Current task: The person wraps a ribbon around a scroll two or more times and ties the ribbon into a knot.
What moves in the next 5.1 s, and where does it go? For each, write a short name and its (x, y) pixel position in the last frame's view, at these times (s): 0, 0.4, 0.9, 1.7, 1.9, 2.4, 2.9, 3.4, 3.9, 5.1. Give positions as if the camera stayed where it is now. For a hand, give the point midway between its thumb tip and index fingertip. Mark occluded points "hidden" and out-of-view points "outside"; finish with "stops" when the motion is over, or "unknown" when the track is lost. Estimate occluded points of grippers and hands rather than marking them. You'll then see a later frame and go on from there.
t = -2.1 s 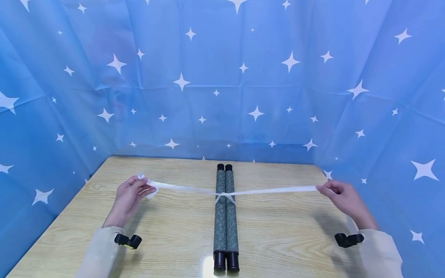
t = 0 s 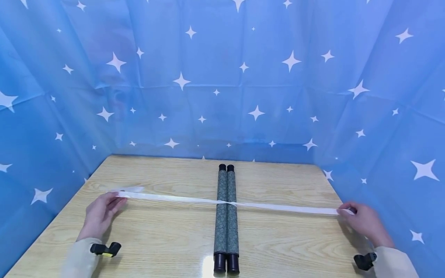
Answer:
left hand: (123, 192) (103, 194) (159, 190) (206, 207) (210, 208) (209, 207) (209, 203) (213, 195) (214, 194) (229, 196)
right hand: (344, 209) (347, 206) (315, 206) (306, 214) (309, 214) (308, 214) (311, 214) (319, 206) (326, 188) (271, 164)

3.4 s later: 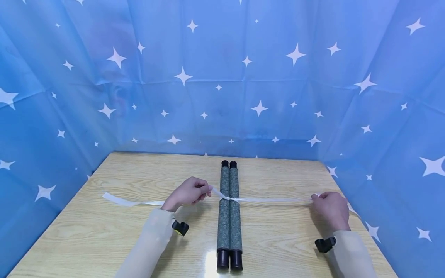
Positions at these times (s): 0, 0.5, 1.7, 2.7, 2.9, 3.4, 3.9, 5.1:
left hand: (216, 192) (217, 191) (232, 194) (232, 193) (232, 193) (232, 194) (232, 192) (234, 185)
right hand: (323, 203) (331, 185) (275, 160) (234, 158) (234, 167) (235, 177) (246, 173) (234, 193)

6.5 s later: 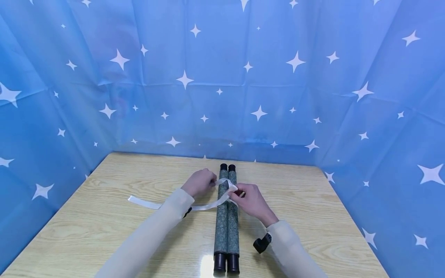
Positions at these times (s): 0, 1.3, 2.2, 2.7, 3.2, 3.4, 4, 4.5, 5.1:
left hand: (219, 185) (209, 187) (234, 207) (229, 221) (231, 192) (236, 189) (234, 188) (232, 185) (229, 185)
right hand: (234, 195) (234, 194) (236, 194) (236, 194) (233, 194) (232, 194) (231, 194) (238, 205) (253, 233)

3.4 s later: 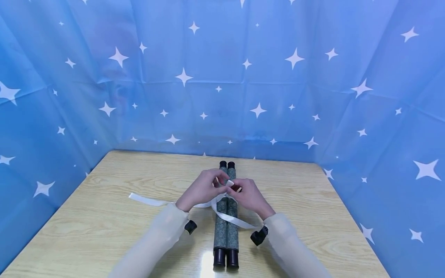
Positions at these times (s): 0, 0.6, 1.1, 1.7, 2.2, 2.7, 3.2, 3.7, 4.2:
left hand: (235, 186) (234, 185) (232, 182) (228, 182) (226, 183) (224, 182) (220, 182) (213, 186) (213, 177)
right hand: (231, 191) (231, 191) (238, 202) (252, 230) (273, 231) (296, 240) (314, 246) (326, 248) (317, 223)

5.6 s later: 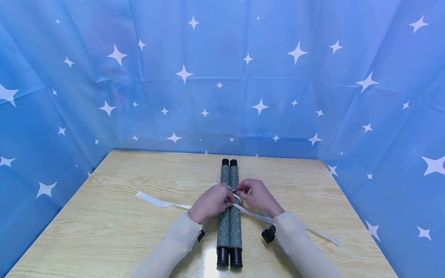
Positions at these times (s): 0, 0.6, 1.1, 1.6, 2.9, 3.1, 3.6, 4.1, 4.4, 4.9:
white ribbon: (236, 202) (237, 196) (238, 196) (236, 193) stops
left hand: (239, 204) (242, 193) (243, 189) (242, 190) (233, 183) (233, 186) (226, 186) (215, 183) (212, 185) (210, 187)
right hand: (243, 192) (243, 190) (242, 190) (246, 191) (243, 193) (243, 194) (248, 191) (261, 187) (268, 187) (278, 190)

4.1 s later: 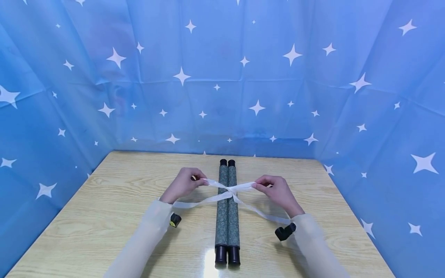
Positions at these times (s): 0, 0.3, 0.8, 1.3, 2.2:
left hand: (213, 183) (210, 185) (208, 187) stops
right hand: (258, 186) (265, 186) (275, 189) (279, 193) (281, 189)

